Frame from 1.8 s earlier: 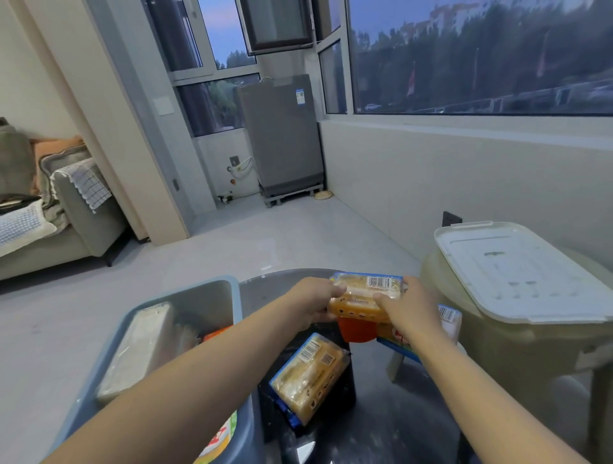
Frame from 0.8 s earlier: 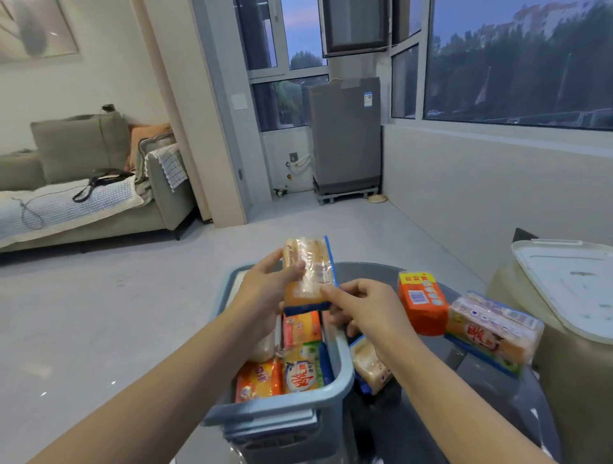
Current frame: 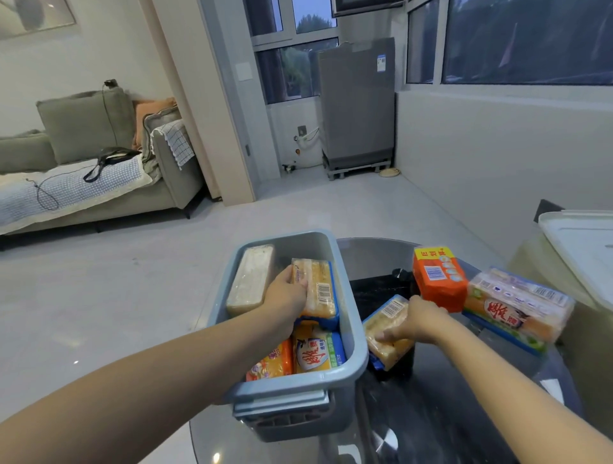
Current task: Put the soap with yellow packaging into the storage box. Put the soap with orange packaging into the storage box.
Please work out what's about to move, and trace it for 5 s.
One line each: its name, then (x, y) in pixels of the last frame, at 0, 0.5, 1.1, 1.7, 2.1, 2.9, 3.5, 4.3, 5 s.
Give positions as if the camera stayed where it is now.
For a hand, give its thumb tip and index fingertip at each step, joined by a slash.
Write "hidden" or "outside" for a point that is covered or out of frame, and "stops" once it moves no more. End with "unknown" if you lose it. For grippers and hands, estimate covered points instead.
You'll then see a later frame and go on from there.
yellow soap pack with blue edges: (315, 290) (317, 289) (309, 310) stops
yellow soap pack with blue edges: (388, 331) (383, 331) (393, 269) (309, 252) (313, 271) (304, 266) stops
orange soap pack: (440, 278) (440, 278) (440, 278) (440, 278) (440, 278) (440, 278) (444, 276) (418, 242) (307, 319)
left hand: (302, 276)/(303, 265) (316, 279)/(289, 256) (331, 240)/(334, 231) (301, 239)/(295, 230) (307, 266)/(304, 258) (387, 241)/(381, 219) (439, 268)/(427, 276) (404, 232)/(395, 220) (302, 305)/(291, 294)
right hand: (374, 335)/(408, 306) (374, 329)/(385, 302) (395, 241)/(406, 218) (337, 254)/(341, 225) (332, 278)/(331, 249) (412, 263)/(406, 249) (454, 265)/(462, 273) (422, 232)/(420, 228) (306, 306)/(313, 295)

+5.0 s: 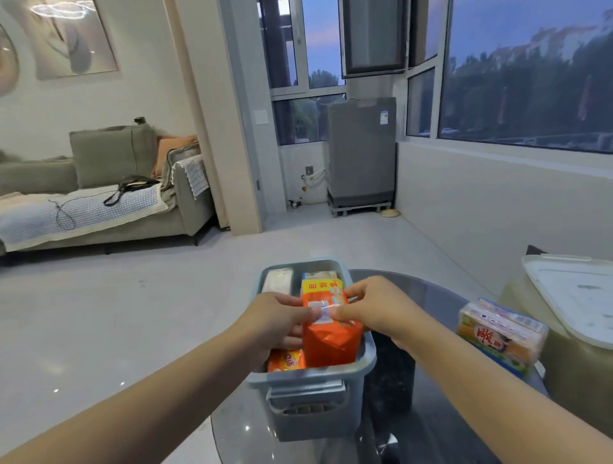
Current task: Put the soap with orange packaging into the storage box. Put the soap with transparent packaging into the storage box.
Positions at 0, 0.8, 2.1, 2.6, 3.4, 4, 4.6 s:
orange soap pack: (329, 322) (284, 333) (275, 349) (284, 351) stops
transparent soap pack: (502, 335) (502, 335) (502, 335) (502, 335) (498, 332) (480, 312) (431, 280)
left hand: (324, 313)/(313, 306) (283, 301)/(267, 308) (275, 322)/(256, 309) (383, 288)/(375, 271) (471, 321)/(464, 315) (466, 307)/(460, 302) (401, 264)/(398, 252)
right hand: (327, 313)/(331, 306) (281, 307)/(298, 309) (283, 337)/(293, 333) (411, 283)/(403, 276) (491, 332)/(492, 306) (485, 305)/(480, 295) (435, 272)/(420, 255)

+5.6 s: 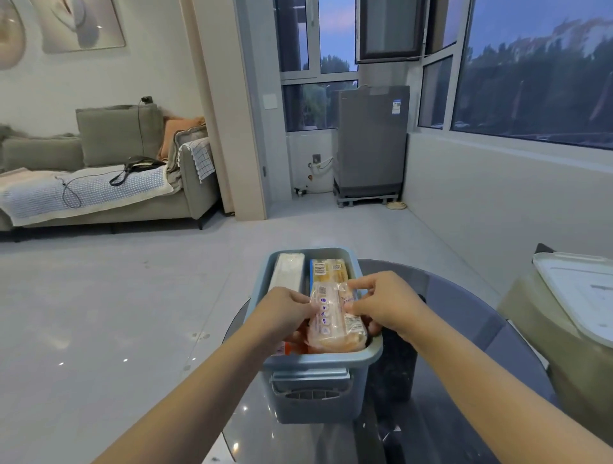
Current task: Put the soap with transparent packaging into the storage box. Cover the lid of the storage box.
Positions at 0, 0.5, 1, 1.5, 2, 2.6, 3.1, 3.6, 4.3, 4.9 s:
transparent soap pack: (335, 317) (336, 323) (352, 293) stops
blue storage box: (312, 335) (312, 335) (314, 332) (365, 319) (370, 316) (375, 307) stops
white box lid with handle: (581, 294) (581, 294) (581, 294) (581, 294) (581, 294) (581, 294) (581, 294) outside outside (544, 211)
left hand: (316, 305)/(324, 314) (330, 310)/(321, 312) (284, 312)/(262, 293) (323, 273)/(309, 256) (332, 313)/(288, 296) (312, 276)/(308, 264) (418, 268)/(418, 250) (571, 311)/(569, 296) (575, 286)/(552, 262) (543, 198)/(525, 149)
right hand: (344, 306)/(343, 279) (337, 314)/(338, 288) (350, 287)/(348, 294) (398, 303)/(410, 305) (429, 268)/(439, 258) (432, 282)/(458, 283) (499, 286)/(499, 281) (595, 337)/(598, 328) outside outside

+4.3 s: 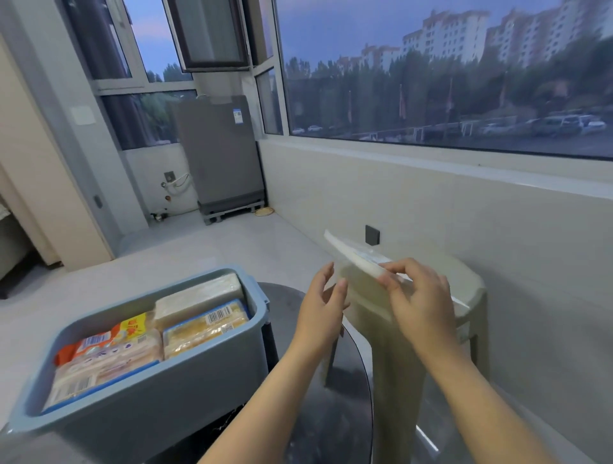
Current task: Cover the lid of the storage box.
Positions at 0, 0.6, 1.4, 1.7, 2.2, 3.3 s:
white box lid with handle: (388, 270) hidden outside outside (54, 351) (14, 358)
left hand: (347, 278)/(334, 257) (272, 210)/(246, 161) (19, 324)/(9, 305) (31, 344)/(44, 349) (52, 353)/(63, 355) (32, 367)/(24, 364)
right hand: (379, 270)/(381, 272) (366, 207)/(352, 215) (247, 260)/(241, 244) (242, 274)/(226, 258) (248, 284)/(249, 273) (241, 291)/(230, 282)

